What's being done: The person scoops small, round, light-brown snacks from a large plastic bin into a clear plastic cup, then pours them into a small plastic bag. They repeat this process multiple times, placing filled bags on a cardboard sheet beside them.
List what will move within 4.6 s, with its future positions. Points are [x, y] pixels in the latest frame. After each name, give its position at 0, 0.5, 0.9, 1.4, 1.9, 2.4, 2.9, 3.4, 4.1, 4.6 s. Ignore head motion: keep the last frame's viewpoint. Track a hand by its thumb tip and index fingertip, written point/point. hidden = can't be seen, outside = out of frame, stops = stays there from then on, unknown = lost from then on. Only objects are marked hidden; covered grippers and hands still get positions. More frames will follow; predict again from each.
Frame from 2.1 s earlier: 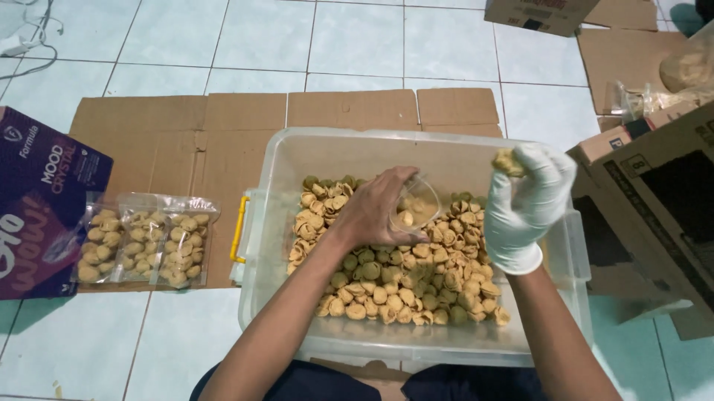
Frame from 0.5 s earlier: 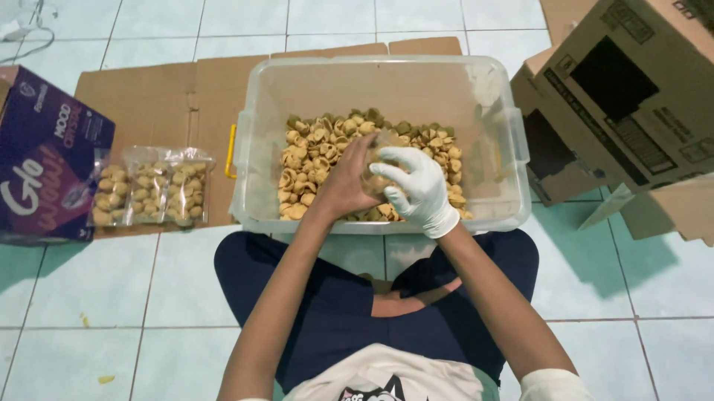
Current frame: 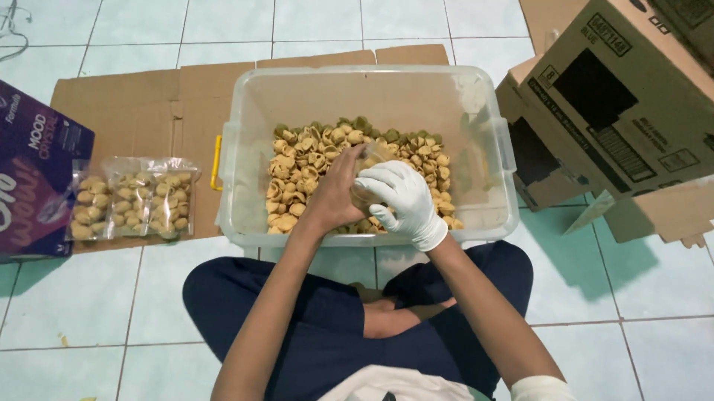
small clear plastic bag of snacks: [368, 178] [356, 159] [355, 141] [350, 139] [351, 140] [351, 142] [352, 138] stops
handful of light-brown snacks: hidden hidden hidden hidden [389, 135] [379, 117] [380, 129] hidden hidden hidden
left hand: [382, 206]/[370, 142] [379, 183]/[348, 128] [363, 169]/[354, 110] [360, 166]/[351, 108] [366, 168]/[350, 112] [366, 170]/[350, 107] [364, 166]/[350, 106] stops
right hand: [372, 213]/[358, 178] [401, 182]/[394, 148] [388, 164]/[387, 151] [374, 218]/[374, 204] [390, 146]/[388, 124] [378, 125]/[377, 91] [374, 119]/[364, 115] [402, 110]/[391, 98] [373, 220]/[375, 213] [369, 226]/[370, 216]

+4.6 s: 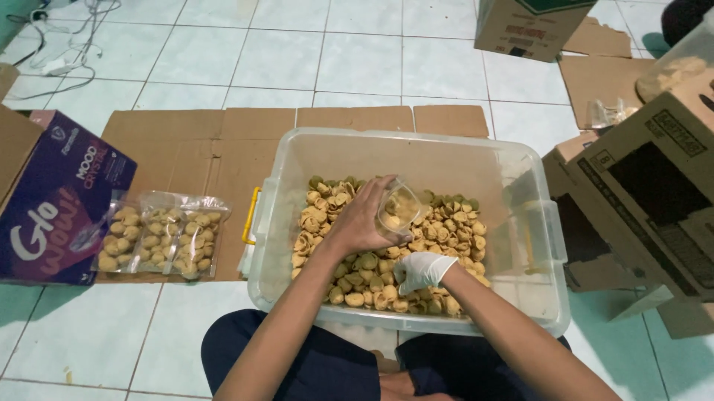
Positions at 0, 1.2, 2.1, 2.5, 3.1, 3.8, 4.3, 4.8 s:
handful of light-brown snacks: hidden hidden [448, 191] [435, 201] [413, 208] hidden hidden hidden
right hand: [401, 295]/[401, 283] [395, 264]/[398, 263] [442, 192]/[447, 170] [427, 198]/[441, 194] [404, 209]/[421, 215] [392, 242]/[384, 226] [390, 244]/[380, 227] [450, 208]/[440, 176]

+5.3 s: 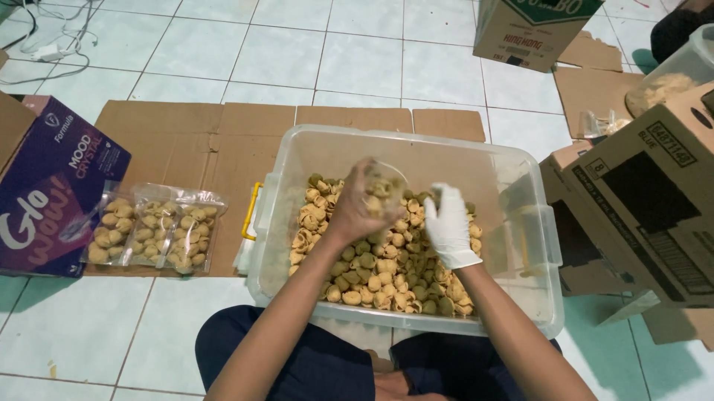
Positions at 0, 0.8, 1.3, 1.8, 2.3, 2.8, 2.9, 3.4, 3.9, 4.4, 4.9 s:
small clear plastic bag of snacks: [383, 193] [402, 208] [395, 203] [398, 207] [402, 210] [397, 215] stops
handful of light-brown snacks: hidden hidden hidden hidden [457, 188] [412, 207] [411, 204] hidden hidden hidden hidden
left hand: [403, 213]/[376, 161] [405, 238]/[403, 175] [409, 232]/[396, 169] [408, 236]/[402, 174] [408, 237]/[405, 177] [406, 239]/[405, 178] [409, 239]/[405, 178] [410, 242]/[407, 179] [398, 245]/[408, 184] [396, 245]/[408, 186] [402, 246]/[408, 187]
right hand: [428, 202]/[433, 187] [397, 249]/[401, 231] [396, 248]/[402, 234] [407, 230]/[405, 214] [449, 193]/[468, 169] [411, 212]/[419, 202] [410, 214]/[413, 208] [392, 230]/[378, 220] [391, 229]/[379, 220] [394, 229]/[385, 226] [408, 211]/[393, 211]

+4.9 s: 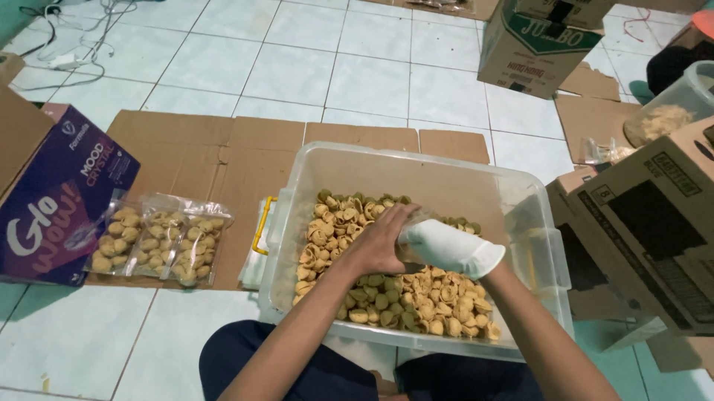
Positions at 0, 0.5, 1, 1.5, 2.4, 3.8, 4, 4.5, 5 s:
small clear plastic bag of snacks: [409, 236] [410, 235] [410, 241] [411, 240] [417, 234] [413, 228] [412, 228] [421, 227] [420, 228]
left hand: [415, 268]/[422, 209] [418, 268]/[422, 208] [412, 267]/[423, 207] [418, 270]/[425, 208] [420, 265]/[420, 205] [424, 257]/[420, 189] [426, 262]/[422, 193] [427, 276]/[428, 199] [426, 278]/[430, 205]
right hand: [420, 232]/[404, 231] [442, 229]/[424, 225] [420, 242]/[412, 234] [419, 252]/[412, 242] [443, 264]/[441, 250] [438, 229]/[427, 222] [418, 250]/[416, 235] [403, 265]/[406, 242] [397, 267]/[407, 250]

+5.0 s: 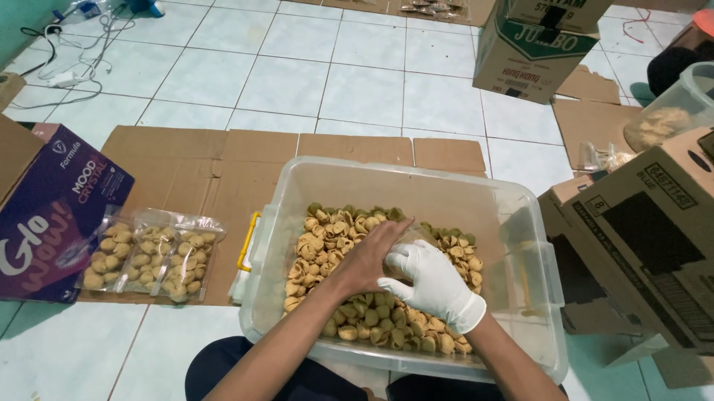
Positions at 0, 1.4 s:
left hand: [410, 297]/[414, 221] [409, 280]/[412, 221]
right hand: [380, 285]/[391, 267] [451, 234]/[438, 216]

